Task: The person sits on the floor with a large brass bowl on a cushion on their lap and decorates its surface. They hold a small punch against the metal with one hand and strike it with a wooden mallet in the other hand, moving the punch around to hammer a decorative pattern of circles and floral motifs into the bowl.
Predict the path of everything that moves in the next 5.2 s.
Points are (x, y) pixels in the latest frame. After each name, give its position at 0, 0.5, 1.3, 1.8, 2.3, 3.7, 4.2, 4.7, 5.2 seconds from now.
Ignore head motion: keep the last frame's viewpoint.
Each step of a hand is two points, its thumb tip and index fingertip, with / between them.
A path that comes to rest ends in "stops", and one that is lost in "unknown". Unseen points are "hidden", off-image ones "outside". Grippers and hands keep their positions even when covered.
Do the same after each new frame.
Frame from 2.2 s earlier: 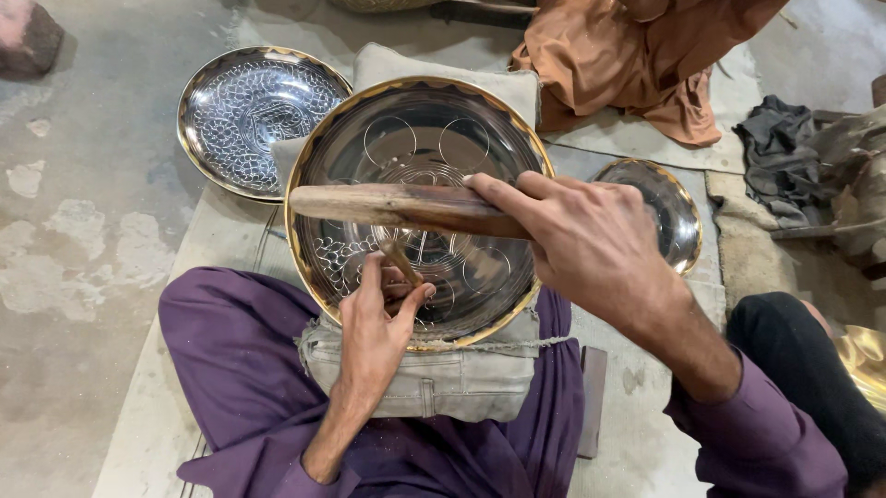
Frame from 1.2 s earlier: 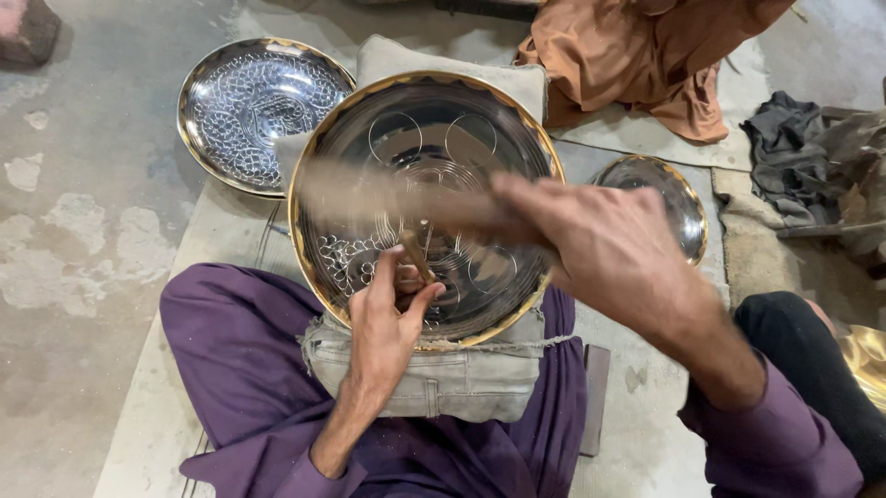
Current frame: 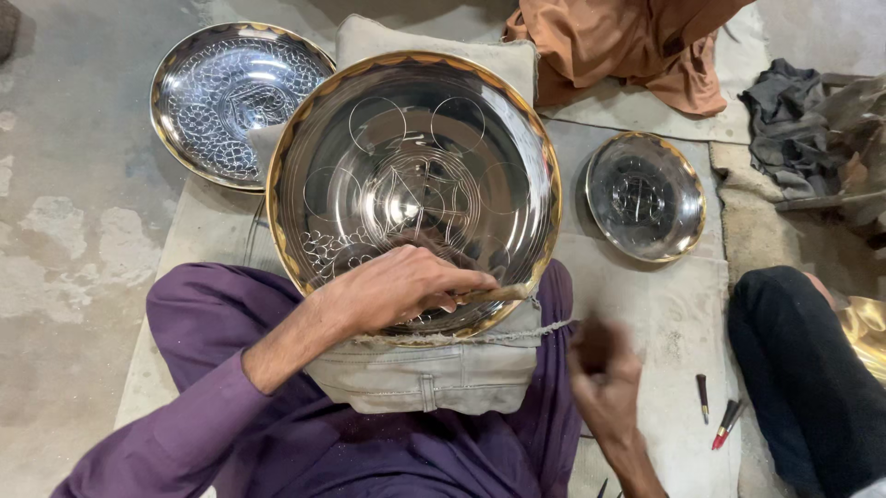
wooden mallet stick: (595, 339) (638, 372) (660, 348) (624, 409) (591, 353) (627, 269) (532, 189) (486, 212) (468, 208)
small wooden-handled punch: (491, 295) (482, 263) (491, 308) (491, 324) (487, 309) (472, 282) (435, 251) (406, 249) (387, 250)
left hand: (456, 307)/(496, 281) (453, 295)/(492, 250) (449, 306)/(503, 294) (451, 304)/(497, 308) (453, 300)/(502, 295) (434, 294)/(478, 259) (421, 280)/(428, 230) (413, 278)/(398, 230) (408, 274)/(380, 238)
right hand: (573, 346)/(582, 324) (568, 381)/(590, 372) (560, 345)/(579, 348) (561, 339)/(589, 343) (562, 327)/(572, 328) (566, 311)/(584, 294) (568, 269)/(594, 209) (566, 245)/(515, 189) (538, 224)/(480, 178)

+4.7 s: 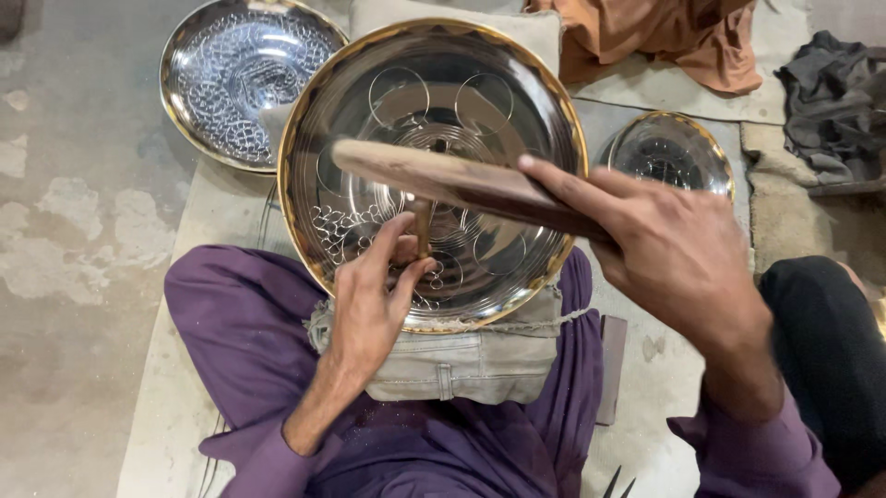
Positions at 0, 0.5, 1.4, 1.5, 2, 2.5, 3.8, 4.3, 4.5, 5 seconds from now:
wooden mallet stick: (505, 194) (487, 189) (622, 230) (565, 248) (560, 278) (558, 285) (569, 275) (561, 236) (582, 213) (519, 192)
small wooden-handled punch: (422, 232) (403, 233) (483, 254) (487, 257) (490, 274) (499, 294) (504, 274) (484, 248) (445, 228) (429, 234)
left hand: (429, 262)/(414, 213) (423, 258)/(395, 220) (455, 282)/(485, 235) (457, 285)/(488, 238) (455, 289)/(496, 258) (458, 282)/(505, 274) (456, 277)/(505, 253) (455, 270)/(486, 226) (449, 260)/(445, 211) (441, 259)/(420, 211)
right hand: (590, 229)/(537, 169) (561, 207)/(501, 157) (598, 276)/(617, 234) (593, 307)/(595, 267) (587, 314)/(589, 293) (584, 309)/(590, 296) (589, 303)/(597, 288) (604, 287)/(604, 264) (590, 279)/(619, 227) (580, 212)/(543, 159)

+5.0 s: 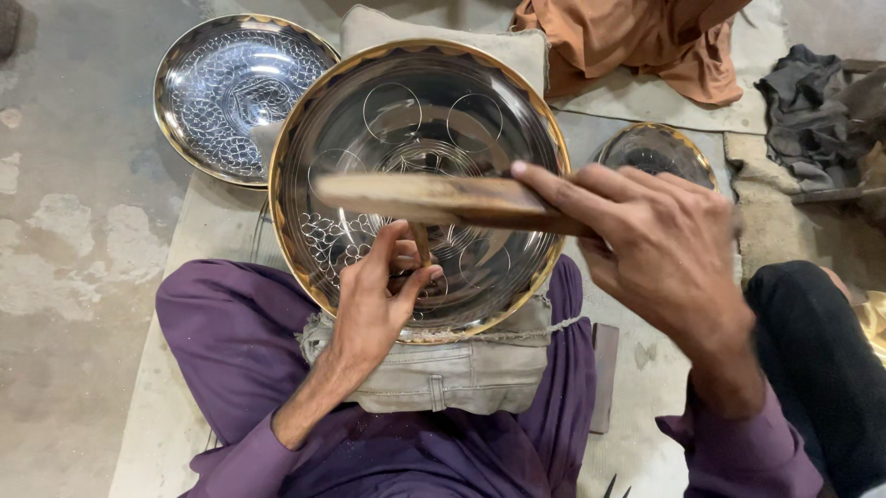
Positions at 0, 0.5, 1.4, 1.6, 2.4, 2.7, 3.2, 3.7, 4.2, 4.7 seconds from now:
wooden mallet stick: (509, 203) (528, 210) (645, 261) (661, 307) (613, 144) (583, 183) (669, 290) (607, 261) (552, 277) (556, 260)
small wooden-handled punch: (422, 246) (442, 246) (488, 271) (493, 285) (334, 242) (327, 199) (393, 245) (438, 268) (454, 274) (456, 276)
large brass-rimmed bowl: (419, 191) (419, 191) (419, 191) (419, 191) (420, 193) (426, 196) (439, 204) stops
left hand: (435, 270)/(413, 223) (441, 274)/(436, 226) (457, 297)/(491, 250) (454, 305)/(495, 267) (369, 245)/(339, 217) (365, 201)/(336, 170) (402, 284)/(388, 228) (437, 305)/(435, 250) (440, 305)/(450, 256) (439, 304)/(453, 257)
right hand: (570, 222)/(532, 171) (584, 236)/(556, 187) (583, 305)/(602, 273) (592, 321)/(619, 305) (560, 221)/(579, 205) (543, 255)/(563, 237) (579, 322)/(598, 309) (554, 331)/(570, 296) (581, 329)/(587, 269) (590, 318)/(600, 247)

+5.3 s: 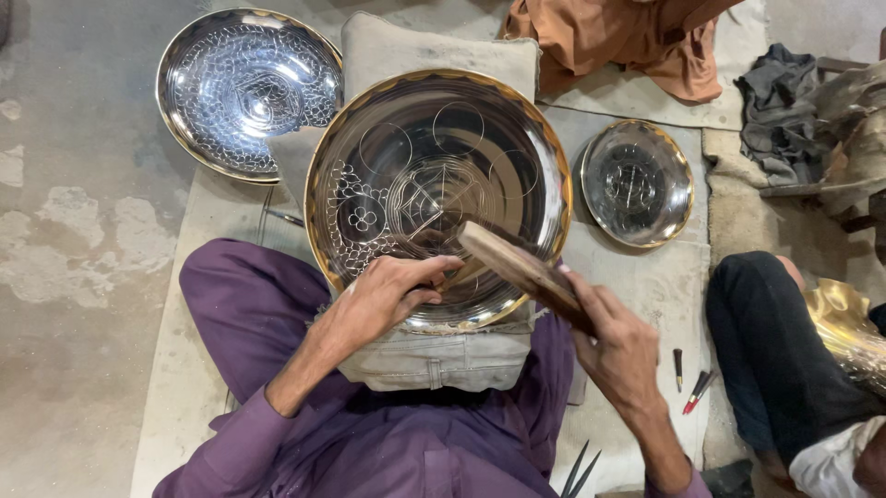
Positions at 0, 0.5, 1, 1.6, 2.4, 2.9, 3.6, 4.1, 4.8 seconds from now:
wooden mallet stick: (543, 284) (553, 271) (540, 240) (506, 197) (522, 205) (524, 215) (538, 226) (556, 257) (555, 326)
small wooden-handled punch: (458, 278) (456, 268) (432, 255) (397, 255) (427, 255) (417, 256) (419, 255) (440, 261) (469, 294)
left hand: (437, 301)/(461, 254) (435, 294)/(453, 248) (428, 285)/(427, 241) (417, 286)/(393, 247) (426, 286)/(420, 239) (426, 288)/(414, 243) (428, 288)/(413, 242) (432, 293)/(435, 245) (442, 310)/(474, 278)
right hand: (579, 323)/(571, 272) (581, 309)/(567, 255) (571, 266)/(544, 220) (550, 226)/(509, 166) (573, 256)/(556, 190) (569, 239)/(535, 187) (565, 243)/(524, 199) (589, 289)/(564, 233) (569, 375)/(582, 331)

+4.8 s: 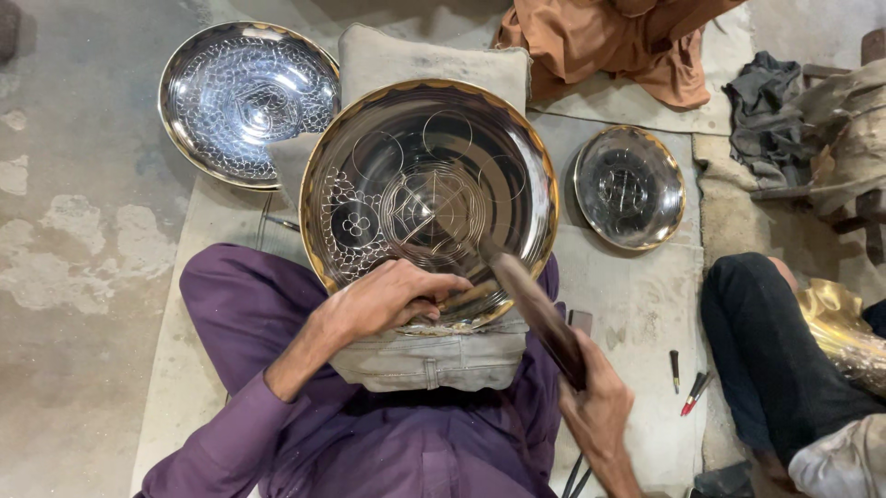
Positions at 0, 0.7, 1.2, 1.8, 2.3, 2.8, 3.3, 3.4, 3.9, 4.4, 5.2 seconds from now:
wooden mallet stick: (551, 329) (580, 276) (564, 242) (525, 249) (494, 215) (501, 226) (486, 217) (446, 198) (465, 204) (489, 214) (566, 341)
small wooden-handled punch: (465, 297) (424, 263) (439, 272) (426, 264) (389, 266) (376, 273) (381, 272) (382, 272) (388, 270) (400, 265) (457, 300)
left hand: (439, 314)/(470, 282) (418, 293)/(421, 249) (423, 300)/(438, 255) (416, 290)/(418, 247) (405, 292)/(381, 252) (402, 293)/(371, 258) (406, 294)/(372, 265) (404, 294)/(371, 263) (410, 295)/(382, 258) (415, 296)/(395, 255) (421, 315)/(457, 283)
right hand: (565, 377)/(577, 334) (514, 333)/(524, 297) (560, 294)/(581, 233) (560, 283)/(529, 226) (527, 236)/(490, 195) (538, 232)/(479, 200) (512, 235)/(470, 192) (504, 238)/(473, 173) (523, 230)/(482, 177) (543, 246)/(515, 194) (552, 371)/(558, 339)

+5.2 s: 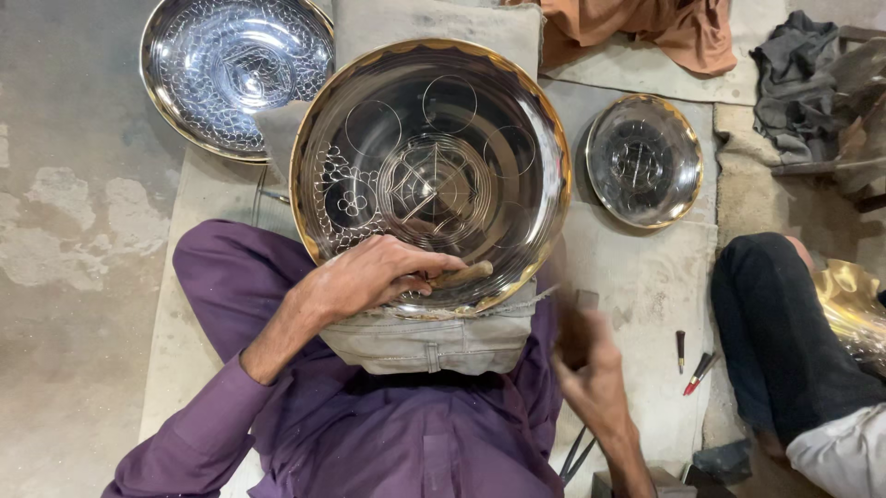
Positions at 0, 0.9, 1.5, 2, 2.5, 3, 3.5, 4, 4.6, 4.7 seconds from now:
wooden mallet stick: (573, 318) (555, 289) (574, 194) (477, 170) (492, 189) (439, 166) (473, 167) (517, 164) (544, 234) (548, 231)
small wooden-handled punch: (461, 277) (465, 268) (430, 237) (394, 238) (388, 244) (387, 245) (405, 242) (423, 246) stops
left hand: (424, 291)/(462, 259) (428, 281)/(462, 247) (419, 264)/(423, 221) (409, 265)/(388, 225) (409, 261)/(381, 235) (410, 266)/(382, 241) (417, 271)/(396, 229) (422, 278)/(415, 232) (424, 275)/(414, 226) (426, 270)/(412, 222)
right hand: (558, 348)/(565, 316) (569, 326)/(594, 291) (571, 250)/(600, 192) (548, 201)/(517, 143) (548, 208)/(501, 157) (532, 199)/(498, 142) (549, 219)/(528, 158) (559, 243)/(558, 180) (593, 262)/(563, 216) (595, 264)/(573, 212)

